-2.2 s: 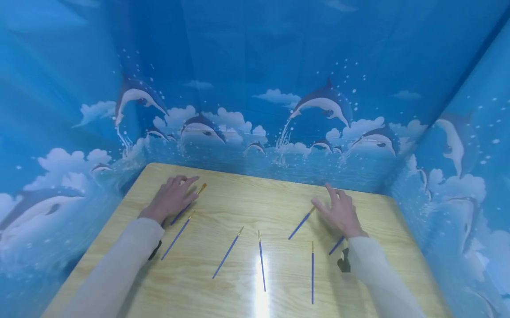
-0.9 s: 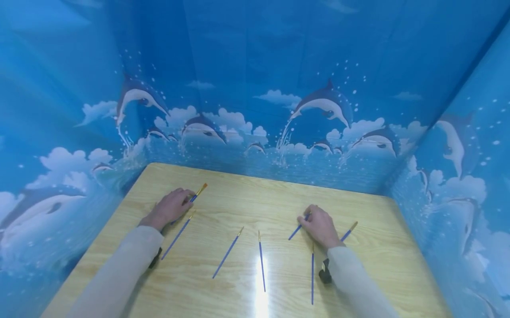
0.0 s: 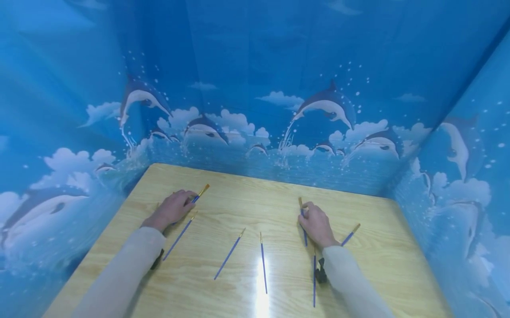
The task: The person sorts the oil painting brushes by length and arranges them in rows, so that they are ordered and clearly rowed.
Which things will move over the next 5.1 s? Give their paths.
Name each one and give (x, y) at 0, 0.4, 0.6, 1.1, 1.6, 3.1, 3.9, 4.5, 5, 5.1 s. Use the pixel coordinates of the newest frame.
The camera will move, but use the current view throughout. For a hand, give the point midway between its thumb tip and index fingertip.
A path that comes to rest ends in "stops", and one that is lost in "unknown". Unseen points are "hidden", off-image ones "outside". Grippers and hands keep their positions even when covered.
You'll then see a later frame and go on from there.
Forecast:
short blue brush with wide bristles: (192, 203) (192, 203) (192, 203) (193, 201) (195, 201) (231, 193) (228, 200) stops
left hand: (194, 200) (194, 200) (195, 200) (194, 200) (195, 201) (236, 192) (231, 196) stops

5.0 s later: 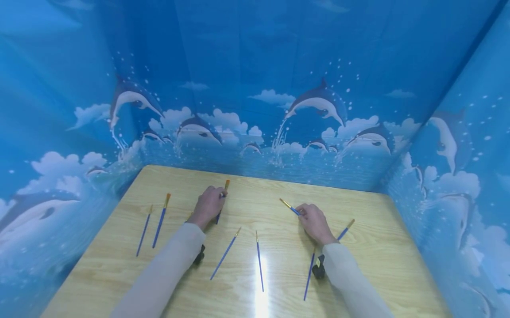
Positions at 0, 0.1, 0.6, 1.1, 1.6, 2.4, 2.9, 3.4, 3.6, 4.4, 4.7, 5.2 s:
short blue brush with narrow gold tip: (298, 213) (298, 213) (298, 213) (298, 213) (298, 213) (295, 210) (285, 205) (277, 205) (272, 205) (257, 204) (251, 202) (244, 201)
left hand: (225, 196) (224, 196) (215, 197) (204, 199) (189, 201) (172, 207) (165, 211) stops

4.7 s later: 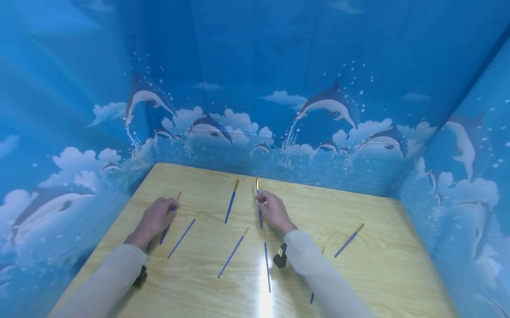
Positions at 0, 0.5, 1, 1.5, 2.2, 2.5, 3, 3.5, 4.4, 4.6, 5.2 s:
short blue brush with narrow gold tip: (259, 202) (253, 201) (249, 200) (244, 201) (239, 203) stops
right hand: (256, 202) (250, 200) (245, 198) (240, 199) (235, 201) (235, 202) (236, 201) (243, 198) (265, 200) (271, 202) (291, 208)

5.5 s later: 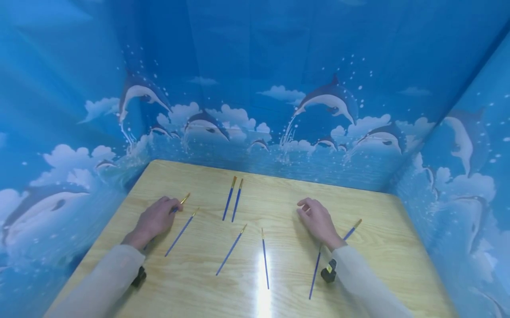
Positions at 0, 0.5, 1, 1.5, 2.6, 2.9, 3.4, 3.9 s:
short blue brush with flat bristles: (172, 213) (174, 212) (179, 207) (188, 201) (213, 193) (218, 193) (220, 195) (221, 196)
left hand: (177, 212) (178, 212) (183, 207) (191, 199) (218, 186) (222, 188) (224, 189) (225, 191)
right hand: (298, 207) (313, 212) (333, 220) (348, 227) (347, 232) stops

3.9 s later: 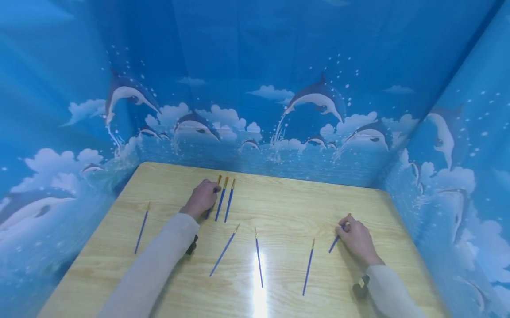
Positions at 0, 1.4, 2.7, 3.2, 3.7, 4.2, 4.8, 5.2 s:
long thin blue brush: (174, 235) (174, 235) (173, 234) (170, 231) (169, 233) (170, 232) (181, 230) (192, 231)
left hand: (217, 191) (176, 201) (179, 225) (176, 227) (175, 229) (178, 230) (190, 224) (196, 226)

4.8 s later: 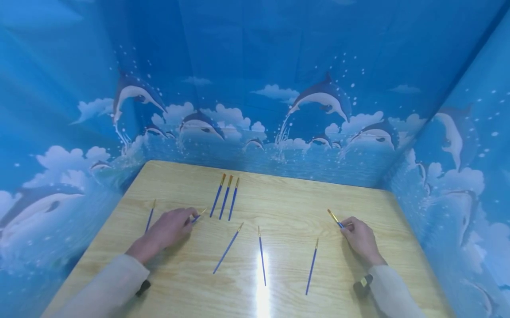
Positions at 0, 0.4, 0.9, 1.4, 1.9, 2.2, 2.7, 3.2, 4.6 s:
long thin blue brush: (186, 228) (196, 228) (199, 243) (197, 253) stops
left hand: (194, 222) (200, 224) (203, 233) (204, 242) (202, 247) (202, 247) (206, 240) (220, 242) (238, 246)

